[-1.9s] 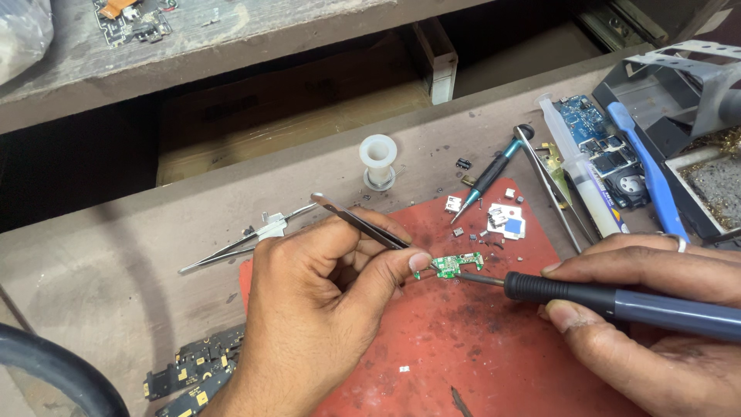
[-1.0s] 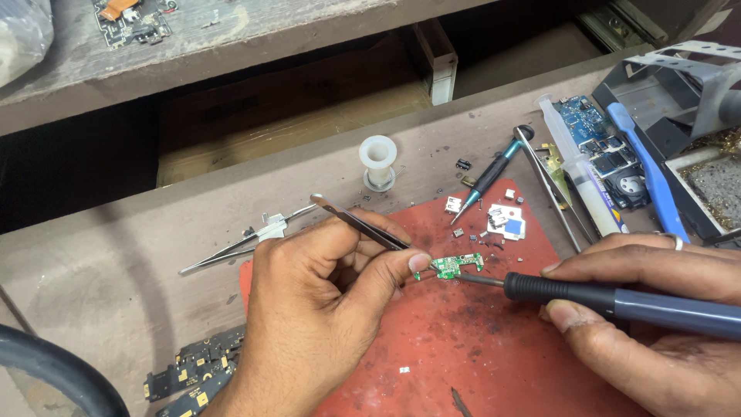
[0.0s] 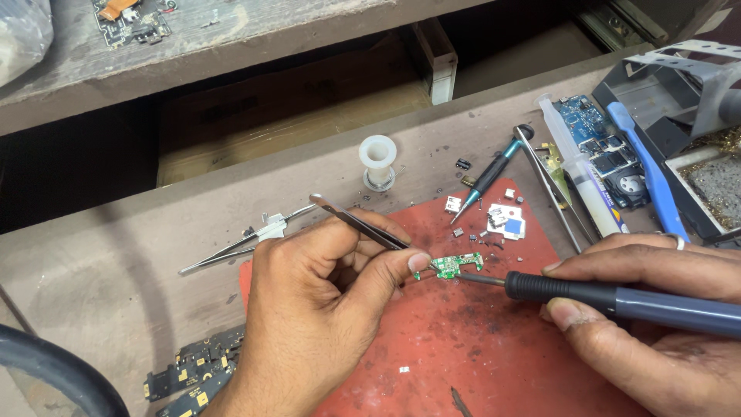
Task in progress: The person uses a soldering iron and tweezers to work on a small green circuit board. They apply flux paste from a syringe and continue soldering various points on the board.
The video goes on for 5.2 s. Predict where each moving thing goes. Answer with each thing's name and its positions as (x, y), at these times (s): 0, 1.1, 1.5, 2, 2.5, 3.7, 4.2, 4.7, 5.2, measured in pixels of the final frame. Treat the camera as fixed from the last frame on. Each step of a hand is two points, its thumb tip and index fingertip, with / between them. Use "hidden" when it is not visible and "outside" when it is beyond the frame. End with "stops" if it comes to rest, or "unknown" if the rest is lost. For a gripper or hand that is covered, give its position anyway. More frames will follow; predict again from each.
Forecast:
blue and black soldering iron: (613, 300) (606, 301) (603, 316) (602, 317) (604, 318) (596, 311) (593, 314) (614, 297) (605, 307)
right hand: (558, 303)/(551, 276) (550, 309)/(545, 275) (543, 315)/(543, 278) (542, 316)/(543, 278) (546, 315)/(547, 278) (543, 314)/(540, 272) (539, 317)/(534, 275) (563, 302)/(553, 262) (548, 306)/(546, 268)

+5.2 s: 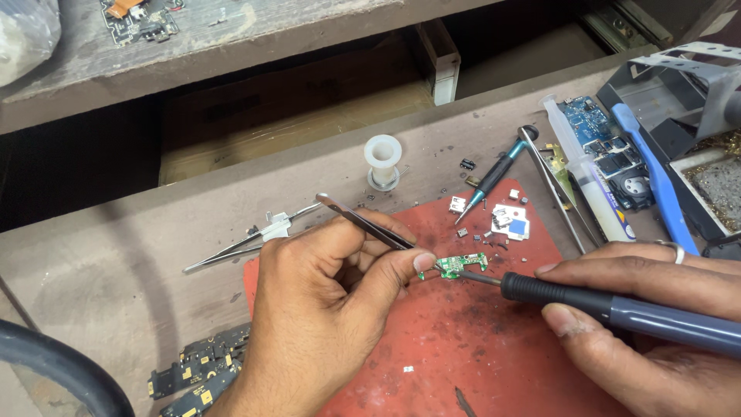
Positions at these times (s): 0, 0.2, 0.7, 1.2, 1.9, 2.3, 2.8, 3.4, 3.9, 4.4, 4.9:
blue and black soldering iron: (609, 308) (608, 310) (607, 311) (606, 310) (638, 292) (651, 277) (674, 265) (737, 223) outside outside outside
dark metal tweezers with holes in the handle: (376, 231) (376, 231) (376, 230) (376, 231) (376, 233) (375, 223) (404, 214) (404, 248) stops
flux paste syringe: (585, 171) (585, 171) (585, 171) (585, 171) (585, 171) (585, 171) (585, 171) (585, 171) (585, 171) (598, 212) (535, 152)
left hand: (417, 256)/(411, 255) (418, 256)/(411, 255) (418, 257)/(411, 254) (419, 256)/(412, 252) (418, 258)/(412, 254) (412, 243)/(403, 242) (391, 266)/(381, 211) (427, 272)/(413, 235) (591, 145)/(570, 127) (611, 148)/(568, 99) (557, 133)/(516, 79)
right hand: (552, 307)/(550, 269) (550, 307)/(548, 269) (550, 309)/(546, 270) (550, 307)/(548, 268) (578, 293)/(566, 259) (600, 276)/(583, 237) (622, 256)/(624, 202) outside/(726, 212) outside outside outside

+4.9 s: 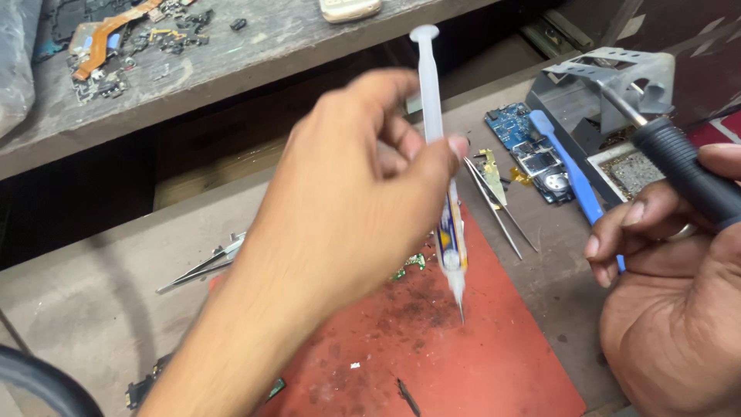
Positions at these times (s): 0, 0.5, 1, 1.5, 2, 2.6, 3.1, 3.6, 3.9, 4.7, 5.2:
blue and black soldering iron: (712, 195) (690, 196) (667, 183) (655, 183) (650, 193) (653, 192) (654, 193) (651, 194) (651, 195) (650, 200) (650, 202)
flux paste syringe: (441, 162) (331, 236) (288, 213) (293, 221) (289, 222) (286, 223) (266, 211) (267, 220) (272, 219) (291, 219) (328, 209)
left hand: (444, 147)/(415, 100) (335, 248)/(249, 102) (308, 234)/(178, 127) (305, 232)/(177, 143) (297, 233)/(170, 151) (294, 236)/(164, 152) (273, 219)/(118, 138) (270, 223)/(133, 143) (277, 225)/(142, 145) (300, 232)/(167, 144) (329, 222)/(213, 131)
right hand: outside/(692, 201) (735, 244)/(670, 208) (705, 242)/(663, 213) (698, 249)/(654, 215) (687, 223)/(648, 203) (687, 224)/(650, 204) (693, 228)/(647, 206) (691, 227)/(643, 204) (693, 224)/(643, 205) (700, 234)/(634, 210) (703, 244)/(637, 210)

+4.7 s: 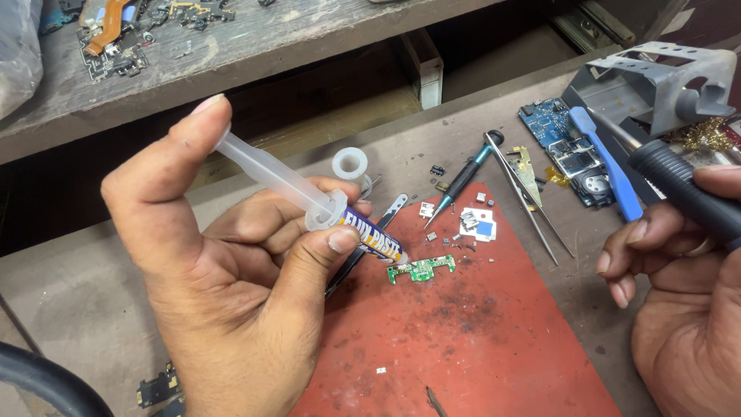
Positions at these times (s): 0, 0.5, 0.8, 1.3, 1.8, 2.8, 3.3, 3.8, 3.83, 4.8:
blue and black soldering iron: (706, 206) (707, 209) (709, 207) (725, 202) outside (677, 250) (604, 279) (580, 300) (578, 300) (571, 318)
dark metal tweezers with holes in the handle: (355, 257) (355, 257) (355, 257) (355, 257) (358, 253) (362, 246) (321, 214) (334, 235) (336, 238) (350, 254)
flux paste syringe: (326, 211) (366, 201) (367, 200) (396, 124) (522, 140) (513, 171) stops
left hand: (339, 225)/(206, 123) (370, 215)/(254, 111) (370, 218)/(260, 108) (406, 157)/outside (548, 116)/(475, 54) (363, 264)/(347, 249) (346, 236)/(344, 230) (385, 248)/(373, 243) (387, 250)/(374, 245) (401, 262)/(378, 259)
right hand: outside/(686, 216) outside/(689, 216) outside/(691, 215) outside/(713, 219) outside/(719, 240) (652, 259)/(653, 228) (557, 279)/(543, 242) (523, 304)/(514, 265) (521, 305)/(513, 267) (504, 314)/(502, 276)

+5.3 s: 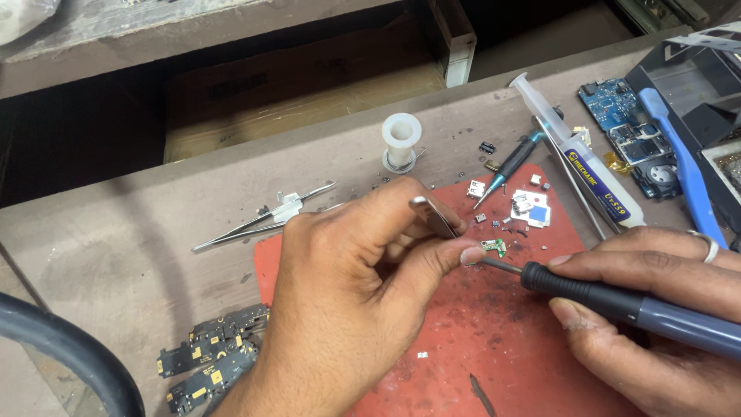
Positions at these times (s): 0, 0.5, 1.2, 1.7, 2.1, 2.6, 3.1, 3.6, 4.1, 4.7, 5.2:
blue and black soldering iron: (638, 310) (638, 309) (633, 312) (633, 310) (634, 314) (631, 313) (630, 311) (629, 315) (627, 319) (624, 328) (617, 340)
right hand: (555, 301)/(560, 260) (556, 299)/(561, 258) (555, 303)/(557, 260) (554, 301)/(559, 257) (554, 303)/(556, 260) (553, 306)/(554, 263) (553, 306)/(553, 262) (553, 306)/(550, 265) (547, 311)/(545, 265) (544, 311)/(541, 265) (551, 322)/(539, 274)

